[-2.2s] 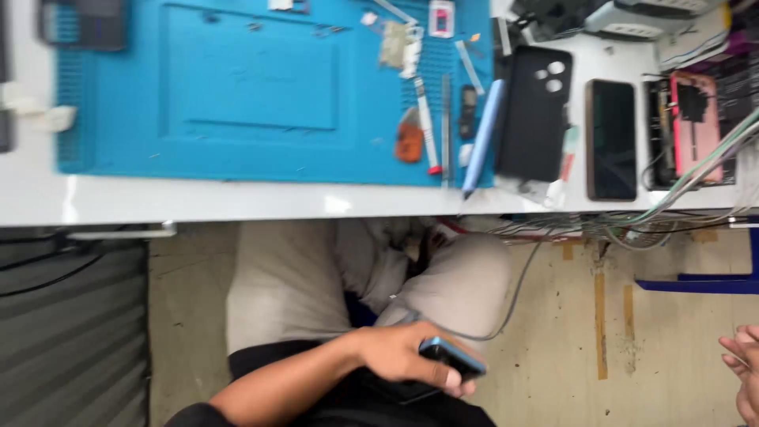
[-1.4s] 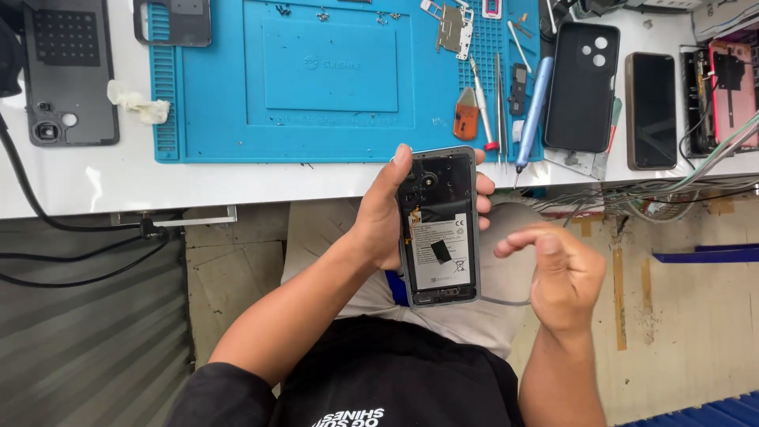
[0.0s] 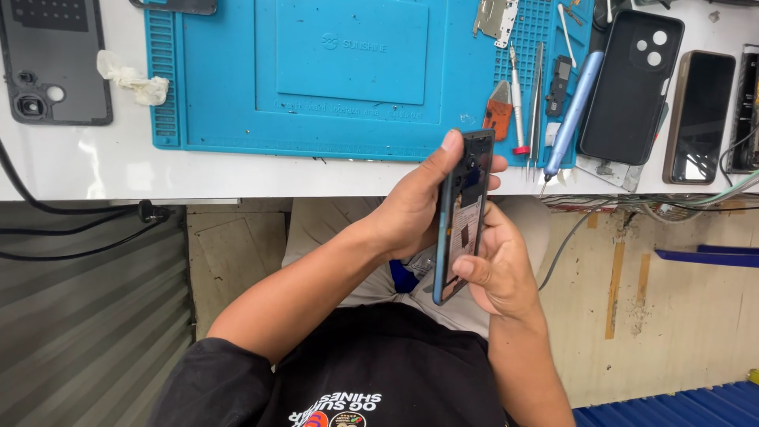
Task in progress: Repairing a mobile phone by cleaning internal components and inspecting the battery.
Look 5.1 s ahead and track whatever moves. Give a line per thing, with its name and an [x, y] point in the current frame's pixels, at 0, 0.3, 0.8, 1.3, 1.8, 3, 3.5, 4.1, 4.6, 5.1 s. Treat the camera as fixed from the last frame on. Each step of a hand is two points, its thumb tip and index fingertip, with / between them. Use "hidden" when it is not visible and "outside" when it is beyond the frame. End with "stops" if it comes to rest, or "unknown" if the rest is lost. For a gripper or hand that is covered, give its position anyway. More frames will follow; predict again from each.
blue smartphone with exposed battery: [464, 218] [473, 230] [483, 222] [469, 299] [462, 320] [470, 317] [470, 321] [482, 303] [498, 267] [494, 262]
left hand: [447, 136]/[500, 158] [472, 149]/[506, 160] [453, 264]/[528, 210] [488, 317]/[491, 311] [485, 324]/[498, 322] [478, 304]/[510, 312] [485, 313]/[498, 322] [486, 342]/[494, 272] [483, 314]/[475, 197] [474, 307]/[464, 198]
right hand: [457, 265]/[456, 205] [463, 282]/[466, 227] [505, 274]/[525, 229] [493, 270]/[489, 260] [485, 269]/[480, 260] [491, 261]/[485, 254] [493, 272]/[488, 260] [548, 246]/[545, 238] [681, 282]/[672, 290] [609, 277]/[627, 254]

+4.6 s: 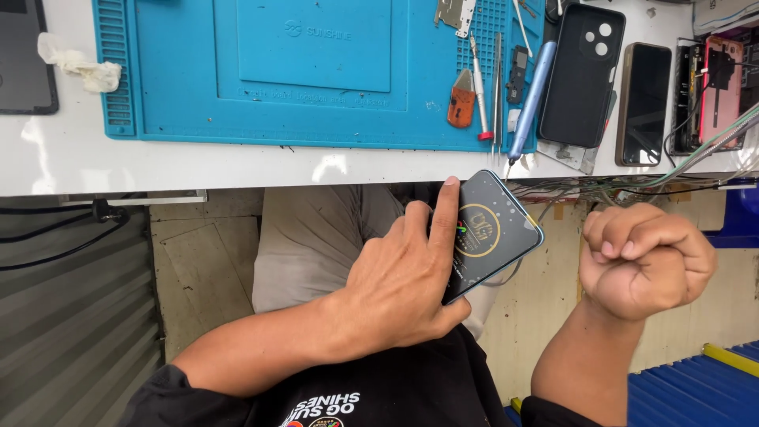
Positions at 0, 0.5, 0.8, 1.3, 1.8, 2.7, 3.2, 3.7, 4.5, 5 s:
blue smartphone with exposed battery: [472, 243] [468, 239] [448, 242] [409, 249] [429, 230] [369, 179] [372, 185] [336, 195] [351, 194] [410, 198]
gray charging cable: [512, 275] [512, 275] [512, 275] [512, 275] [512, 275] [512, 275] [568, 328] [662, 368] [672, 370] outside
left hand: [461, 291]/[445, 176] [452, 286]/[435, 177] [446, 298]/[421, 184] [424, 291]/[438, 238] [419, 268]/[467, 241] [356, 198]/[410, 126] [355, 181]/[391, 129] [354, 224]/[334, 108] [397, 240]/[396, 170] [449, 236]/[383, 115]
right hand: [638, 245]/[631, 252] [575, 249]/[589, 225] [566, 250]/[547, 245] [497, 253]/[482, 225] [551, 174]/[540, 171] [493, 203]/[494, 187] [435, 289]/[440, 271] [423, 293]/[428, 271] [401, 332]/[441, 224] [431, 276]/[440, 238]

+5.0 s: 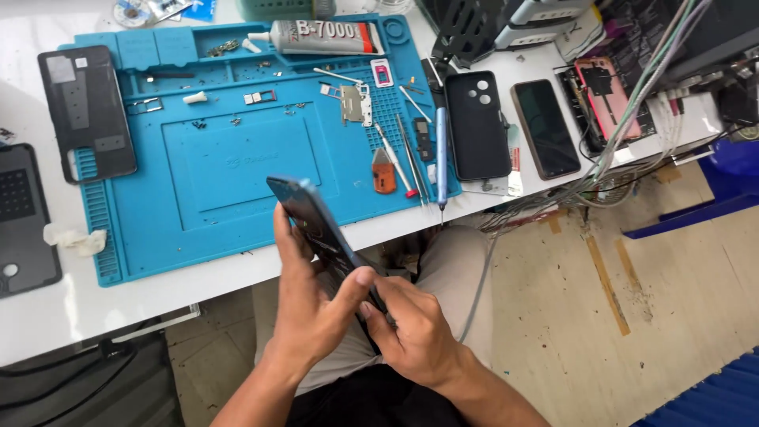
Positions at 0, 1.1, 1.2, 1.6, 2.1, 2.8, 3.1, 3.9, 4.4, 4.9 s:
blue smartphone with exposed battery: [326, 251] [340, 240] [337, 240] [339, 240] [343, 240] [356, 247] [363, 250] [383, 261] [385, 267] [383, 277]
gray charging cable: [477, 302] [458, 284] [456, 285] [454, 284] [456, 276] [457, 275] [457, 279] [466, 282] [465, 284] [463, 287]
left hand: [367, 271]/[287, 199] [315, 224]/[370, 198] [313, 225]/[368, 199] [316, 223]/[369, 199] [324, 226]/[372, 202] [339, 241]/[381, 210] [335, 244]/[388, 214] [361, 255]/[390, 223] [372, 261]/[408, 224] [362, 253]/[381, 194]
right hand: [366, 308]/[361, 274] [385, 303]/[366, 274] [383, 307]/[364, 275] [383, 306]/[366, 275] [383, 305]/[368, 275] [388, 309]/[370, 271] [385, 316]/[377, 276] [389, 314]/[386, 278] [390, 311]/[389, 283] [388, 318]/[386, 295]

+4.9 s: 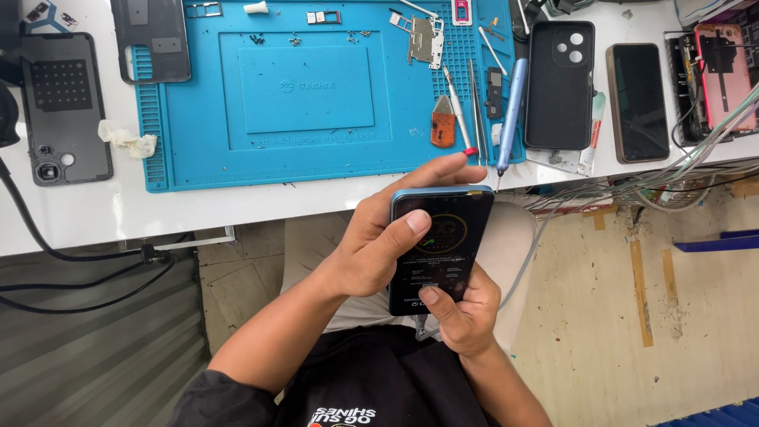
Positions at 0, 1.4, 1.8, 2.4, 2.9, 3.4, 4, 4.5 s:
blue smartphone with exposed battery: [436, 249] [380, 254] [380, 254] [384, 256] [426, 233] [530, 213] [678, 144] [660, 98]
gray charging cable: [519, 278] [527, 325] [515, 317] [535, 308] [537, 295] [509, 306] [599, 286] [593, 263]
left hand: [427, 220]/[460, 157] [380, 257]/[376, 170] [373, 260]/[379, 167] [391, 259]/[369, 174] [415, 229]/[386, 156] [462, 232]/[450, 160] [363, 257]/[361, 216] [359, 248]/[362, 222]
right hand: [428, 290]/[430, 266] [380, 337]/[414, 244] [376, 337]/[401, 242] [394, 316]/[417, 238] [439, 288]/[436, 261] [543, 267]/[546, 238] [689, 200]/[695, 175] [681, 136]/[678, 121]

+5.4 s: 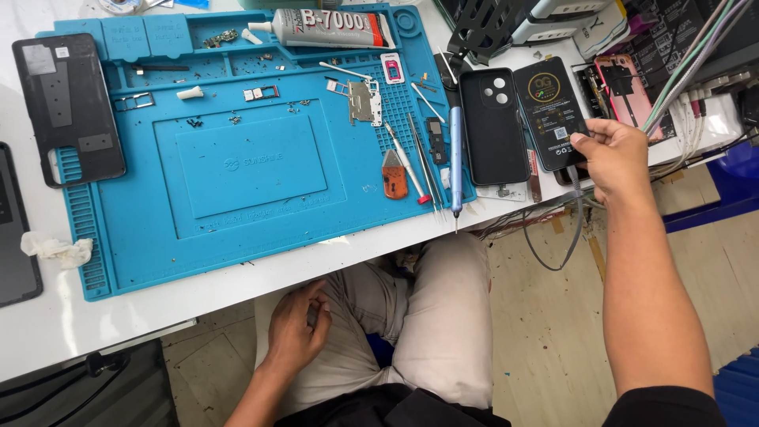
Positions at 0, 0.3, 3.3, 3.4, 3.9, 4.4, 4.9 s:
gray phone back cover with dotted black pad: [14, 225] [14, 225] outside outside outside [114, 335] [414, 299]
crumpled white tissue: [57, 249] [57, 249] [57, 249] [57, 249] [57, 249] [82, 267] [105, 283]
left hand: [325, 309]/[322, 281] [326, 309]/[322, 281] [26, 256]/outside [7, 261]/outside outside [78, 387]/[83, 332] [210, 292]/[183, 275]

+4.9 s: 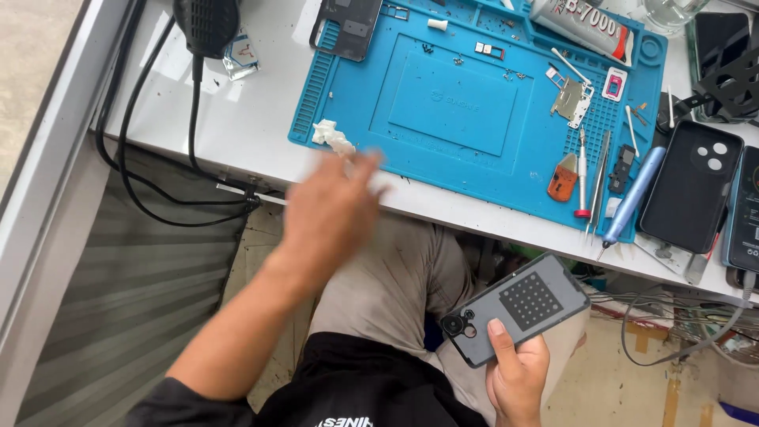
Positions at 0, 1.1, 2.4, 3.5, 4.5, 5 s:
gray phone back cover with dotted black pad: [516, 310] [491, 305] [468, 378] [527, 212] [520, 204] [514, 202]
crumpled white tissue: [333, 139] [311, 77] stops
left hand: [387, 190]/[381, 164] [486, 258]/[477, 272] [505, 332]/[505, 322] [552, 172]/[540, 190] [540, 161]/[520, 179] [537, 160]/[519, 179]
right hand: [497, 329]/[497, 312] [479, 331]/[484, 306] [508, 353]/[510, 332] [566, 193]/[559, 184] [578, 161]/[568, 170] [575, 163]/[559, 173]

